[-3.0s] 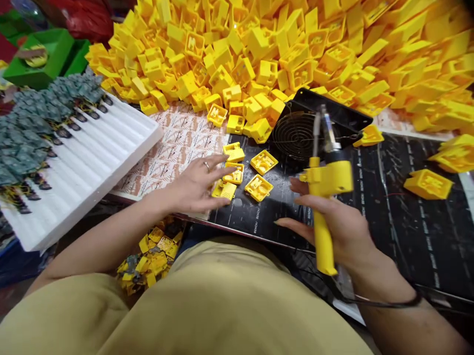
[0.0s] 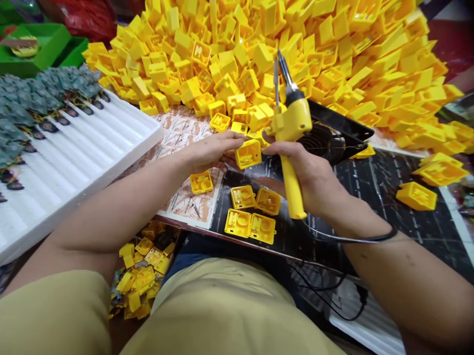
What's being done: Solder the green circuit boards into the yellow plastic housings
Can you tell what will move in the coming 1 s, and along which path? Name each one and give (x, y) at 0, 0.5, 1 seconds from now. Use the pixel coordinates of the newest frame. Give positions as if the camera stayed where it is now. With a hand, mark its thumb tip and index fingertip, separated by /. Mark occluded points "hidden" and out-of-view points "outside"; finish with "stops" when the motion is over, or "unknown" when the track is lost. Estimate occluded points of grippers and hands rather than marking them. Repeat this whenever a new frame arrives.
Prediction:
yellow soldering gun: (291, 122) (233, 131) (200, 157)
yellow plastic housing: (201, 182) (201, 186) (170, 216)
yellow plastic housing: (248, 154) (220, 166) (199, 189)
left hand: (242, 138)/(252, 143) (205, 195)/(203, 177) (176, 228)/(187, 196)
right hand: (259, 181)/(263, 155) (211, 177)/(224, 154) (209, 197)/(197, 181)

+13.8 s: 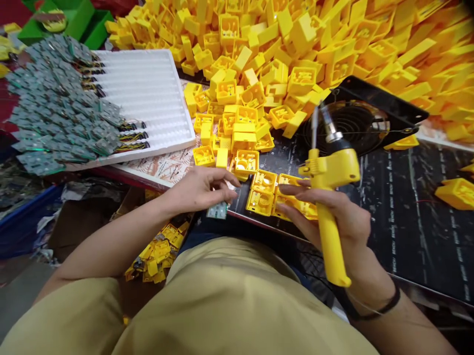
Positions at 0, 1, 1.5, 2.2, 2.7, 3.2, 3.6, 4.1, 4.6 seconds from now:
yellow soldering gun: (333, 171) (312, 184) (312, 207) (313, 242) (333, 240) (329, 236) (326, 233) (314, 228) (318, 227)
green circuit board with wires: (218, 209) (237, 218) hidden hidden hidden hidden hidden hidden hidden
left hand: (237, 193)/(238, 191) (258, 202)/(254, 204) (244, 200)/(243, 201) (243, 201)/(244, 205) (243, 200)/(242, 204) (246, 199)/(245, 202) (248, 192)/(247, 192) stops
right hand: (274, 209)/(291, 198) (278, 214)/(287, 214) unknown

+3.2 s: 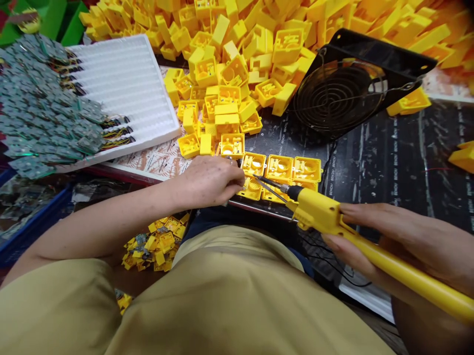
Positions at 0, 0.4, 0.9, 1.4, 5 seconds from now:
yellow soldering gun: (312, 214) (308, 210) (296, 207) (300, 205) (272, 137)
left hand: (234, 185)/(234, 188) (236, 178)/(237, 179) (237, 179)/(236, 180) (236, 177)/(236, 180) (107, 108)/(110, 106)

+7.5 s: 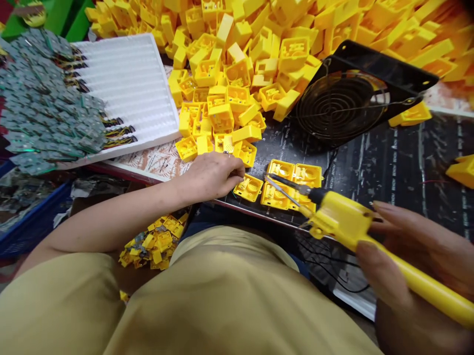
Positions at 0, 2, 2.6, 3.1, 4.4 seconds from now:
yellow soldering gun: (344, 219) (334, 214) (318, 216) (330, 215) (319, 214)
left hand: (238, 178)/(238, 176) (235, 184)/(233, 187) (224, 185)/(229, 186) (236, 180)/(236, 182) (242, 176)/(236, 178)
right hand: (355, 232)/(374, 205) (335, 250)/(351, 217) (319, 247)/(330, 220) (332, 234)/(361, 211) (337, 238)/(332, 232)

